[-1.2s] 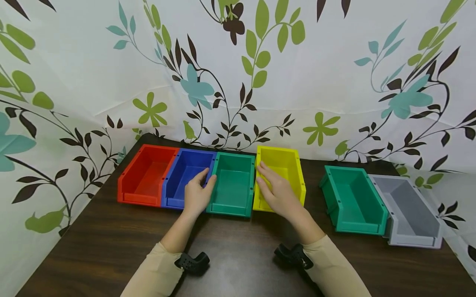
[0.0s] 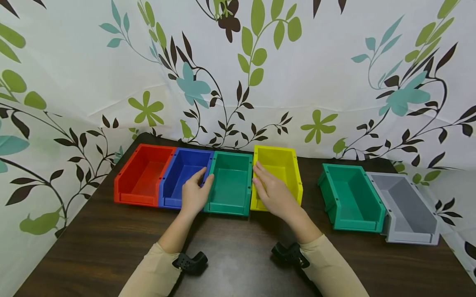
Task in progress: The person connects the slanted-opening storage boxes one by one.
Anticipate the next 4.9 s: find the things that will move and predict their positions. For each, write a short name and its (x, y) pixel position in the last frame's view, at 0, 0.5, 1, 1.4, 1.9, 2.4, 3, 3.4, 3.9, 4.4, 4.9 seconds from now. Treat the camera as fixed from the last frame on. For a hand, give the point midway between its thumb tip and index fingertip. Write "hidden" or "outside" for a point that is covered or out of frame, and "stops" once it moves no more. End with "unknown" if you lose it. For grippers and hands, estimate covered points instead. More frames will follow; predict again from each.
yellow storage box: (277, 178) (275, 179) (275, 180) (275, 181) (274, 183) (273, 184) (275, 187) stops
right hand: (252, 174) (251, 174) (251, 176) (251, 178) (250, 180) (249, 182) (250, 185) (250, 184) (249, 179) (249, 179) (270, 169)

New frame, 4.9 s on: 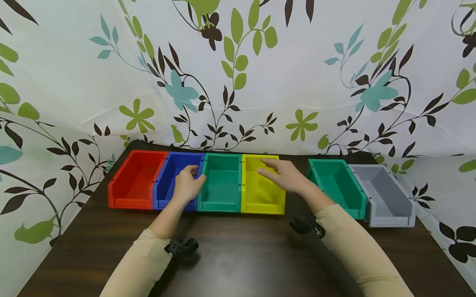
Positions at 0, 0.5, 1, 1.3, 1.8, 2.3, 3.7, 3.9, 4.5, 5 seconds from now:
red storage box: (138, 180) (138, 180) (122, 180) (115, 180) (111, 180) stops
blue storage box: (178, 181) (178, 181) (163, 182) (156, 182) stops
green storage box: (221, 182) (215, 182) (205, 183) (199, 183) (194, 183) stops
yellow storage box: (263, 184) (263, 184) (246, 185) (240, 185) stops
green storage box: (337, 188) (337, 188) (337, 188) (337, 188) (336, 188) (333, 187) (297, 182) (291, 179) (284, 177) (282, 178)
left hand: (197, 171) (190, 171) (179, 171) (173, 172) (179, 169) (210, 170) (215, 173) stops
right hand: (258, 166) (290, 157) (320, 157) (347, 157) (355, 161) (355, 162) (318, 176) (312, 174) (303, 172) (302, 171)

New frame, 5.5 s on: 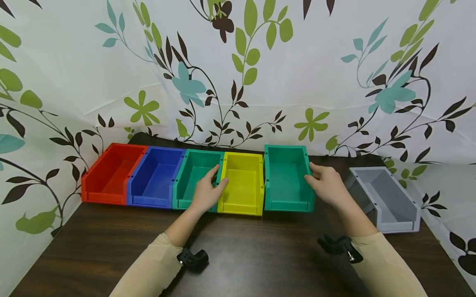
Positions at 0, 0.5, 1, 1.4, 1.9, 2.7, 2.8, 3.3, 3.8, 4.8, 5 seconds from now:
green storage box: (288, 178) (288, 180) (287, 178) (287, 178) (286, 179) (287, 179) (287, 178) (285, 183) (284, 185) stops
right hand: (309, 170) (308, 172) (307, 167) (306, 168) (303, 169) (263, 171) (262, 172) (261, 177) (260, 181) (326, 168) (353, 170)

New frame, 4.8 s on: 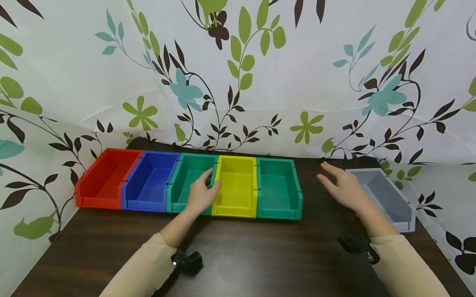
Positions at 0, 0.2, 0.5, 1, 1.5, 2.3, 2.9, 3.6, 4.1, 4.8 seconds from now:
gray storage box: (380, 200) (380, 200) (380, 200) (378, 201) (369, 199) (338, 187) (325, 184) stops
left hand: (213, 175) (212, 174) (221, 172) (248, 174) (254, 178) stops
right hand: (321, 170) (348, 171) (386, 177) (407, 192) (392, 200) (357, 188) (344, 182) (343, 182) (344, 180) (343, 173)

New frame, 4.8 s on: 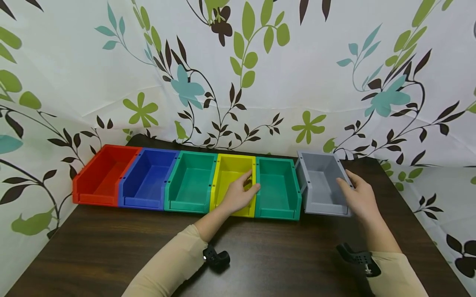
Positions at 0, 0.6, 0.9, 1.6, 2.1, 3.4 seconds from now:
red storage box: (106, 175) (106, 175) (106, 175) (106, 175) (106, 175) (125, 170)
blue storage box: (149, 179) (149, 179) (149, 179) (149, 179) (149, 179) (166, 173)
green storage box: (191, 181) (191, 181) (191, 181) (191, 181) (191, 181) (207, 176)
yellow storage box: (234, 186) (234, 186) (234, 186) (234, 186) (234, 186) (247, 179)
green storage box: (278, 189) (278, 189) (278, 189) (278, 189) (278, 189) (290, 182)
left hand: (254, 178) (254, 178) (254, 178) (255, 178) (255, 178) (268, 172)
right hand: (345, 174) (309, 170) (306, 170) (303, 175) unknown

